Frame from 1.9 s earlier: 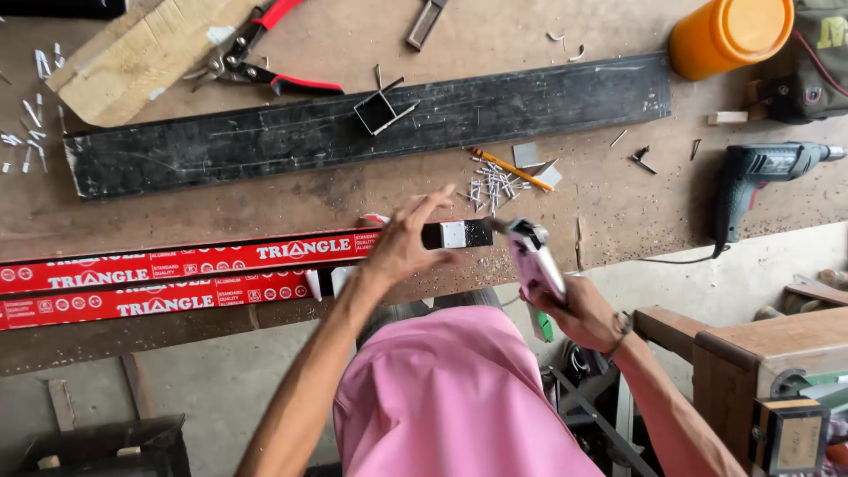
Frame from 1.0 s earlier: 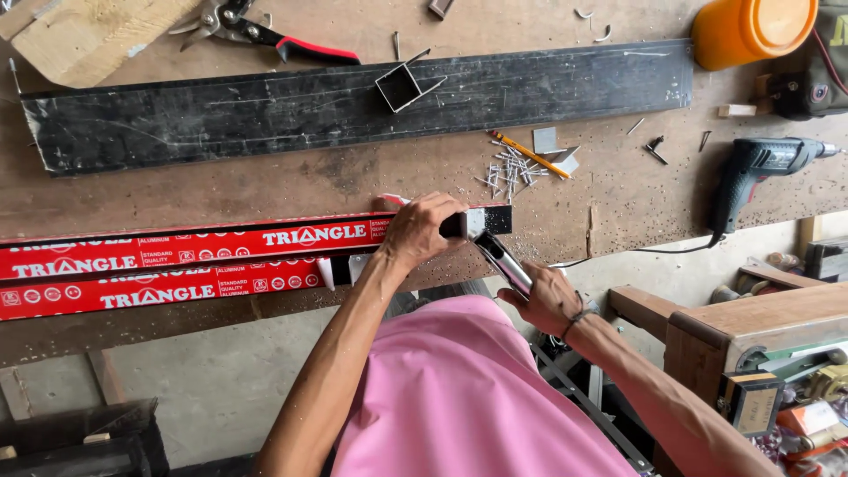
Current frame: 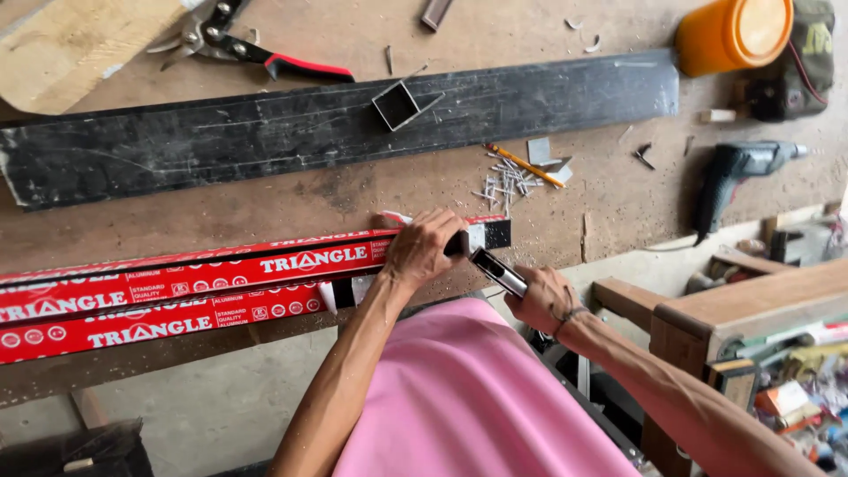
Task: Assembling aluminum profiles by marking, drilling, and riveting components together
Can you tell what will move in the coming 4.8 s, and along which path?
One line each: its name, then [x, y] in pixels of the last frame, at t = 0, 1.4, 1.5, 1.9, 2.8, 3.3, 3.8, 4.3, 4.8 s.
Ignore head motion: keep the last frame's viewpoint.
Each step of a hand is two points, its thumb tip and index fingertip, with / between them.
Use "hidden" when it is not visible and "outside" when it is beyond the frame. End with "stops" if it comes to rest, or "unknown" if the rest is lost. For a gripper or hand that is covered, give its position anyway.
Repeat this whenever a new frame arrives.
hand rivet gun with green and black handles: [510, 280] [587, 324] [598, 353] [648, 301] [608, 260] [597, 252] [609, 253] [535, 271] [533, 261]
long aluminum profile in red TRIANGLE film: [252, 268] [271, 286] [271, 286] [271, 286] [271, 286] [271, 286] [271, 286] [251, 275] [246, 271]
single blind rivet: hidden hidden hidden [487, 171] [648, 212] [572, 178] [563, 177] hidden hidden
left hand: [469, 247]/[464, 232] [482, 218]/[490, 202] [481, 192]/[496, 198] [478, 189]/[476, 187] [639, 196]/[633, 187] [658, 240]/[609, 185] [616, 256]/[564, 167] [471, 249]/[469, 224] [466, 250]/[463, 230]
right hand: [510, 292]/[519, 275] [583, 355]/[602, 354] [612, 370]/[618, 361] [641, 320]/[659, 343] [619, 269]/[572, 270] [591, 270]/[568, 280] [583, 283]/[583, 294] [520, 296]/[544, 302] [525, 283]/[543, 283]

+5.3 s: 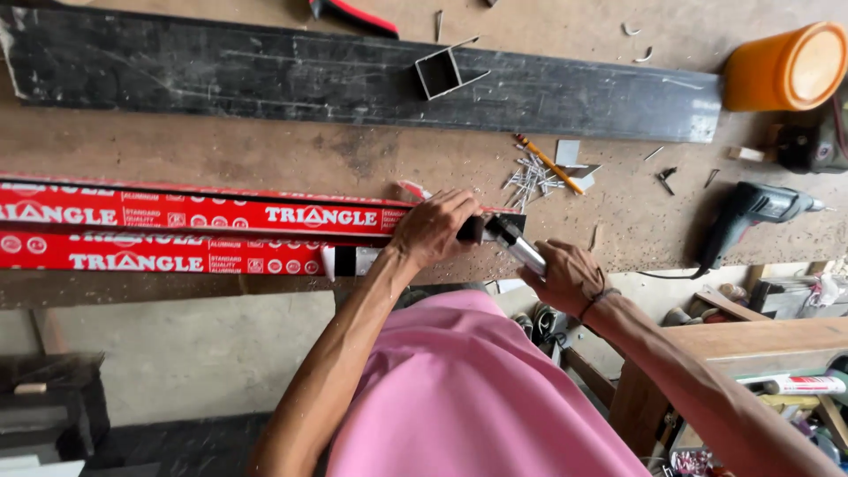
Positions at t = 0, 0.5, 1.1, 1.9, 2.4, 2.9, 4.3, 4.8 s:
hand rivet gun with green and black handles: [530, 257] [537, 254] [546, 266] [523, 258] [600, 309] [664, 278] hidden hidden
long aluminum profile in red TRIANGLE film: [252, 213] [251, 213] [247, 217] [276, 207] [276, 224] [260, 227] outside outside
long aluminum profile in red TRIANGLE film: [192, 257] [192, 257] [192, 257] [192, 257] [192, 257] [178, 271] outside outside
left hand: [476, 239]/[473, 222] [476, 238]/[474, 220] [476, 238]/[476, 221] [483, 234]/[476, 221] [487, 245]/[476, 220] [371, 279]/[353, 280] outside/[4, 295] outside
right hand: [525, 275]/[541, 269] [525, 276]/[543, 273] [563, 298]/[560, 286] [512, 276]/[527, 267] [583, 337]/[592, 332] [664, 305]/[662, 311] [396, 282]/[375, 224] unknown

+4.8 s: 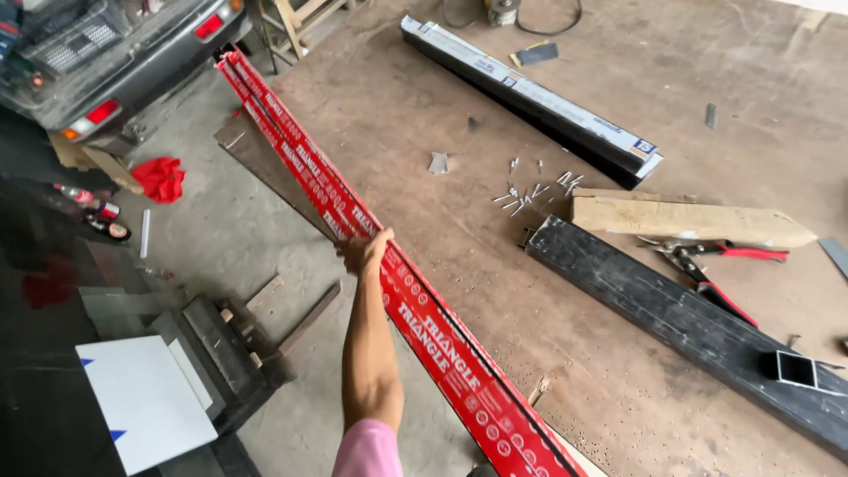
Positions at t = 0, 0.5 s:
long aluminum profile in red TRIANGLE film: [391, 258] [447, 356]
long aluminum profile in red TRIANGLE film: [375, 276] [430, 360]
left hand: [396, 235]/[346, 248] [480, 400]/[433, 371]

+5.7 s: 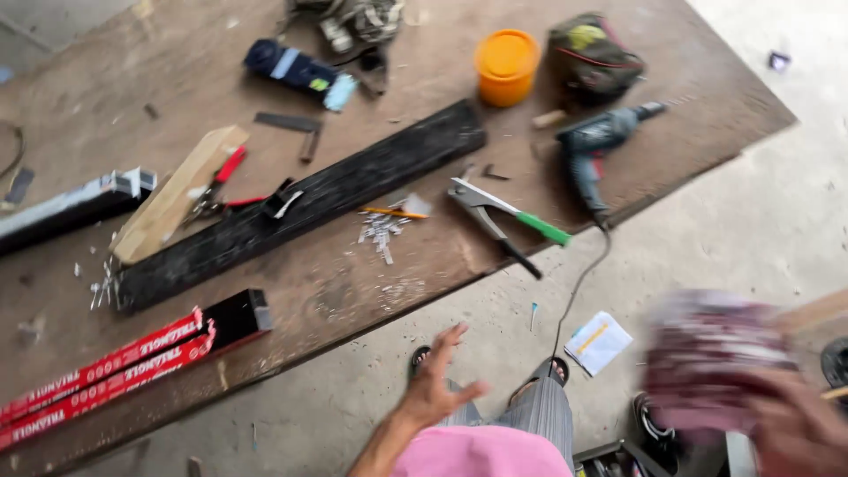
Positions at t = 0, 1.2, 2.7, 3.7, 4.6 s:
long aluminum profile in red TRIANGLE film: [119, 358] [86, 373] [136, 378] stops
long aluminum profile in red TRIANGLE film: [130, 379] [87, 399] [144, 403] [144, 403] [134, 404]
maroon and white rag: [716, 364] [379, 330] [419, 257] [397, 280] [410, 303]
pile of silver blind rivets: [382, 231] [382, 231] [373, 221] [341, 217] [341, 217]
left hand: [487, 387]/[466, 327] [209, 364]/[185, 310] [369, 237]/[369, 235] [291, 253]/[308, 247] [150, 382]/[123, 345]
right hand: [756, 415]/[736, 374] [399, 352]/[396, 352] [415, 293]/[409, 262] [384, 293]/[391, 283] [403, 305]/[418, 307]

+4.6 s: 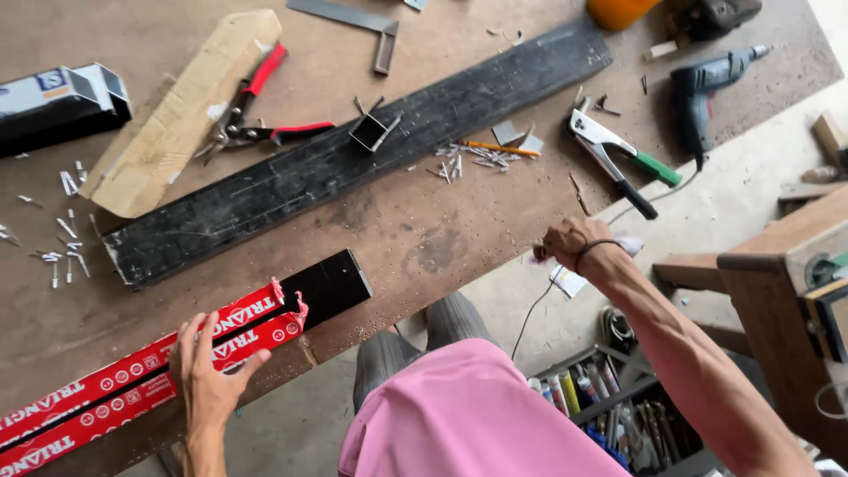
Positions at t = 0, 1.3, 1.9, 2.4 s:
long aluminum profile in red TRIANGLE film: [166, 351] [96, 407] stops
long aluminum profile in red TRIANGLE film: [179, 380] [111, 433] stops
maroon and white rag: [580, 248] [697, 95] [652, 87] hidden
left hand: [265, 351]/[214, 311] [385, 206]/[352, 171] [487, 188]/[468, 157] [341, 230]/[320, 205]
right hand: [539, 251]/[552, 253] [704, 110]/[712, 113] [534, 160]/[526, 130] [417, 204]/[417, 176]

